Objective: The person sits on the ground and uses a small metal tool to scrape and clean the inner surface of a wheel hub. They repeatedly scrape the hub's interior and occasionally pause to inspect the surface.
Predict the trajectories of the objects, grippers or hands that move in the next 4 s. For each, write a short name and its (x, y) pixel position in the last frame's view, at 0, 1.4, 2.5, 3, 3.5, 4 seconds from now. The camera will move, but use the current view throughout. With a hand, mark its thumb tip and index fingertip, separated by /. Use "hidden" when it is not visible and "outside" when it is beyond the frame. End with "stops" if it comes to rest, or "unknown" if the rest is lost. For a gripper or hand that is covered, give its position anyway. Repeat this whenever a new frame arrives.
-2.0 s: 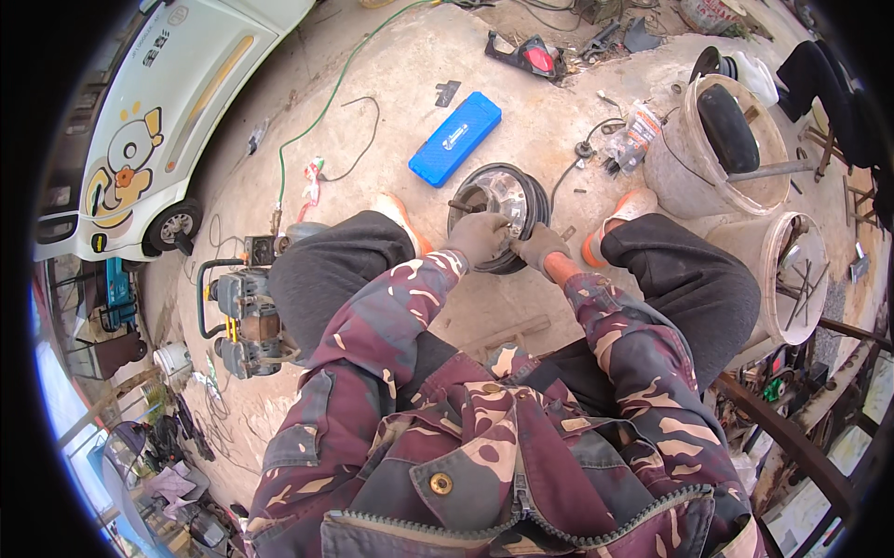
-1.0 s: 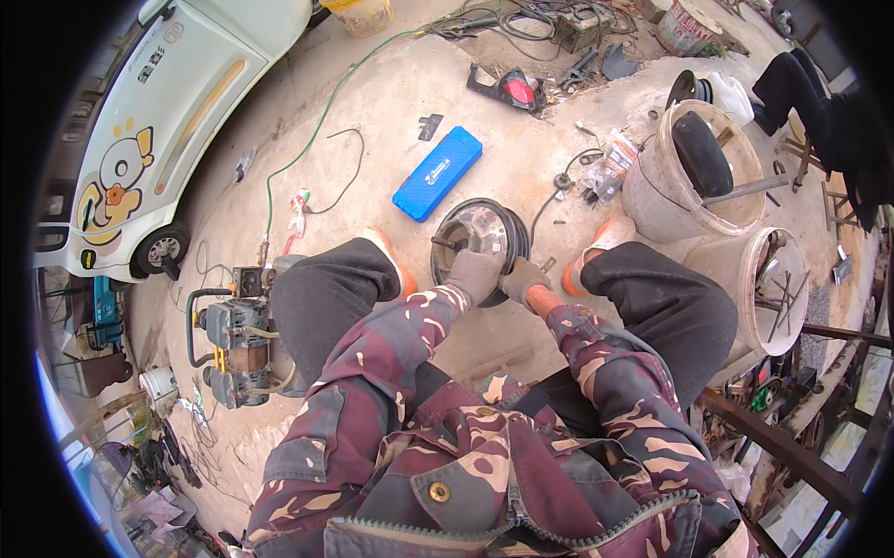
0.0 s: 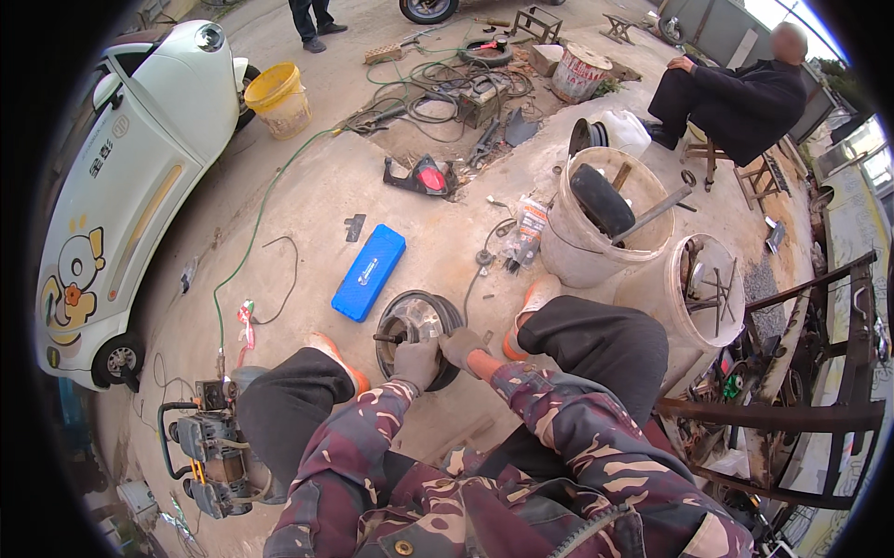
left hand: (437, 350)/(434, 348) (433, 350)/(430, 344) (443, 332)/(439, 331) (438, 324)/(439, 319) stops
right hand: (442, 336)/(452, 345) (433, 330)/(442, 329) (423, 366)/(426, 379) (420, 374)/(423, 384) (413, 378)/(418, 393) (413, 380)/(418, 393)

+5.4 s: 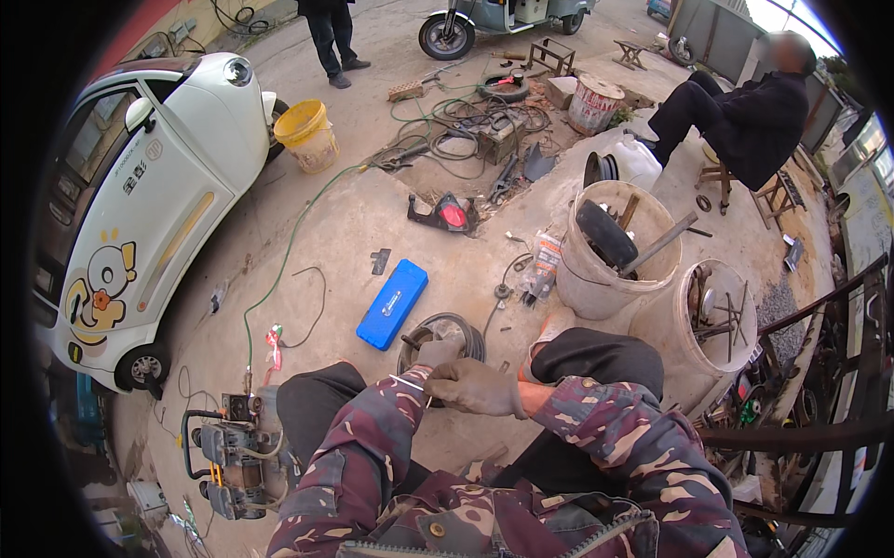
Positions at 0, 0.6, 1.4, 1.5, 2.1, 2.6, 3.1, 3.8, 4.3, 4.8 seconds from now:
small L-shaped metal hex key: (408, 382) (409, 377) (503, 225) (495, 231) (436, 293) (427, 307) (410, 345) (468, 239) (436, 276) (474, 234)
right hand: (426, 388)/(431, 403) (425, 380)/(430, 392) (515, 235)/(499, 246) (504, 245)/(489, 258) (452, 303)/(445, 319) (444, 315)/(437, 332) (429, 354)/(431, 368) (482, 259)/(467, 279) (452, 281)/(443, 297) (485, 248)/(476, 263)

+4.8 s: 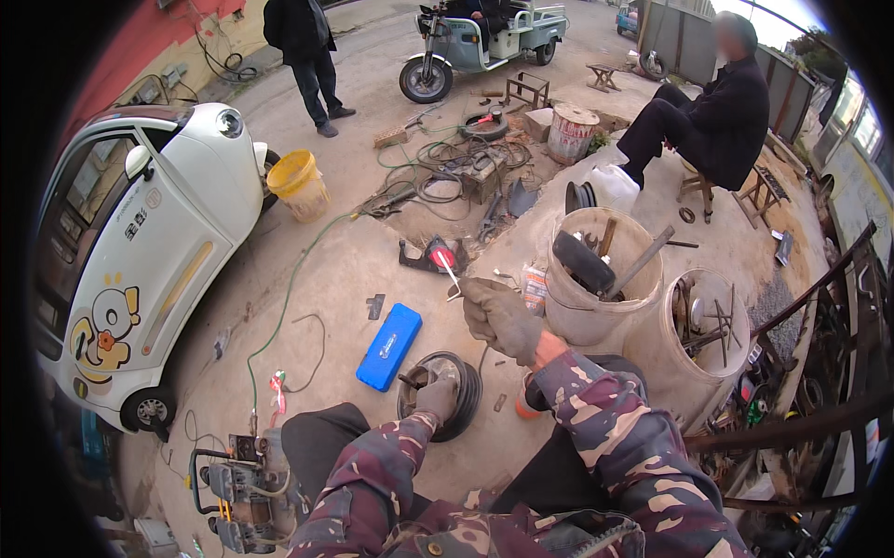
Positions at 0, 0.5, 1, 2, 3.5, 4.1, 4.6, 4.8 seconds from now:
small L-shaped metal hex key: (453, 275) (454, 280) (464, 277) (441, 319) (436, 358) (424, 351) (431, 382) hidden
left hand: (452, 388)/(451, 389) (450, 387)/(448, 387) (430, 322)/(431, 320) (431, 290)/(415, 249) (427, 347)/(436, 335) (407, 355)/(414, 351) (427, 378)/(427, 377) (436, 371)/(434, 370)
right hand: (463, 286)/(456, 301) (469, 286)/(462, 301) (471, 289)/(464, 302) (446, 308)/(448, 324) (437, 342)/(438, 356) (435, 341)/(436, 359) (456, 322)/(454, 335) (460, 321)/(456, 334)

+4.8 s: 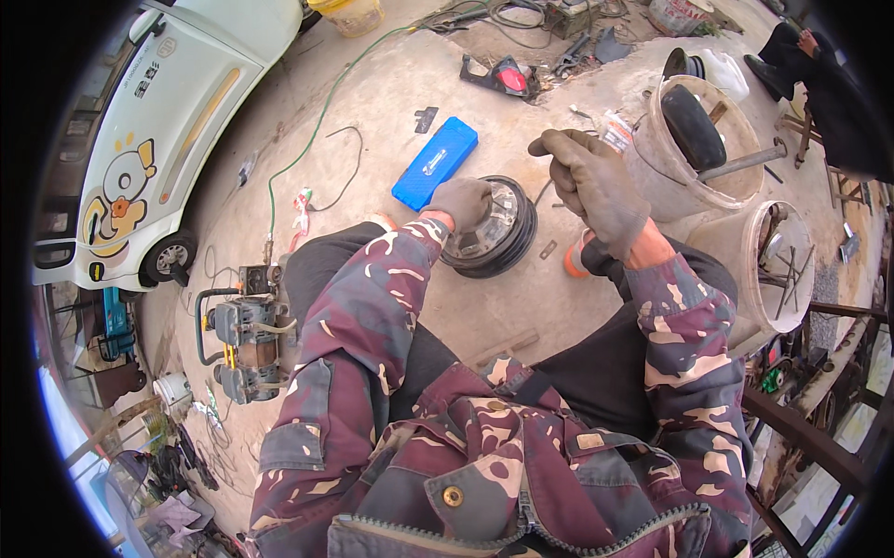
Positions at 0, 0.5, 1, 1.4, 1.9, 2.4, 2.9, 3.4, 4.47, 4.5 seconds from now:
metal wheel hub with black rim: (487, 227) (487, 227) (487, 227) (487, 227) (487, 227) (485, 230) (480, 241) (481, 253) stops
left hand: (488, 198)/(485, 198) (492, 181)/(492, 182) (490, 188)/(493, 187) (496, 185)/(498, 185) (498, 189)/(499, 187) (492, 199)/(495, 198) (480, 215)/(483, 214) (488, 242)/(489, 241) (478, 236)/(481, 247) (481, 236)/(479, 244)
right hand: (550, 139)/(537, 156) (560, 145)/(543, 164) (562, 149)/(547, 169) (558, 148)/(544, 172) (549, 165)/(545, 182) (519, 216)/(533, 225) (508, 243)/(518, 252) (512, 263)/(521, 268) stops

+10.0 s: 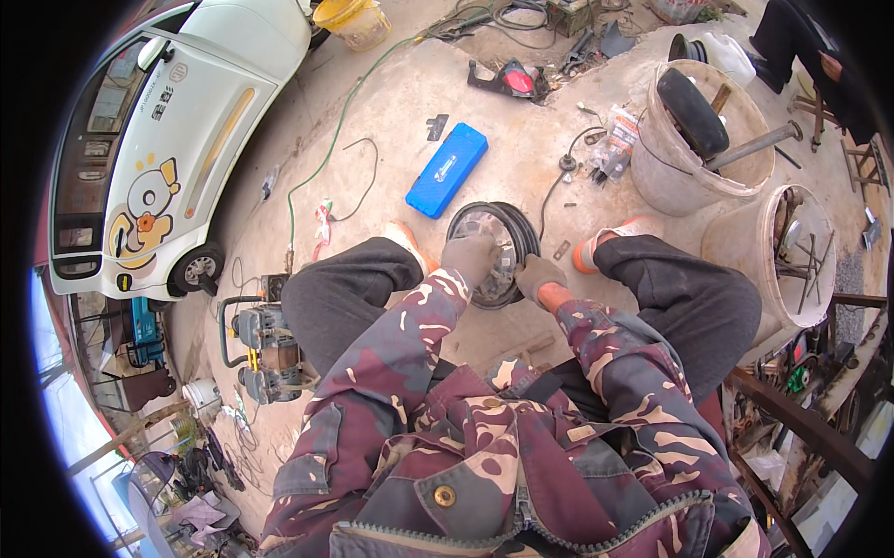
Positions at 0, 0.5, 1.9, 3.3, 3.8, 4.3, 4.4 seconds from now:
left hand: (497, 250)/(488, 252) (493, 252)/(485, 251) (492, 230)/(494, 254) (493, 234)/(492, 253) (491, 250)/(478, 249) (496, 256)/(488, 247) (497, 258)/(487, 252)

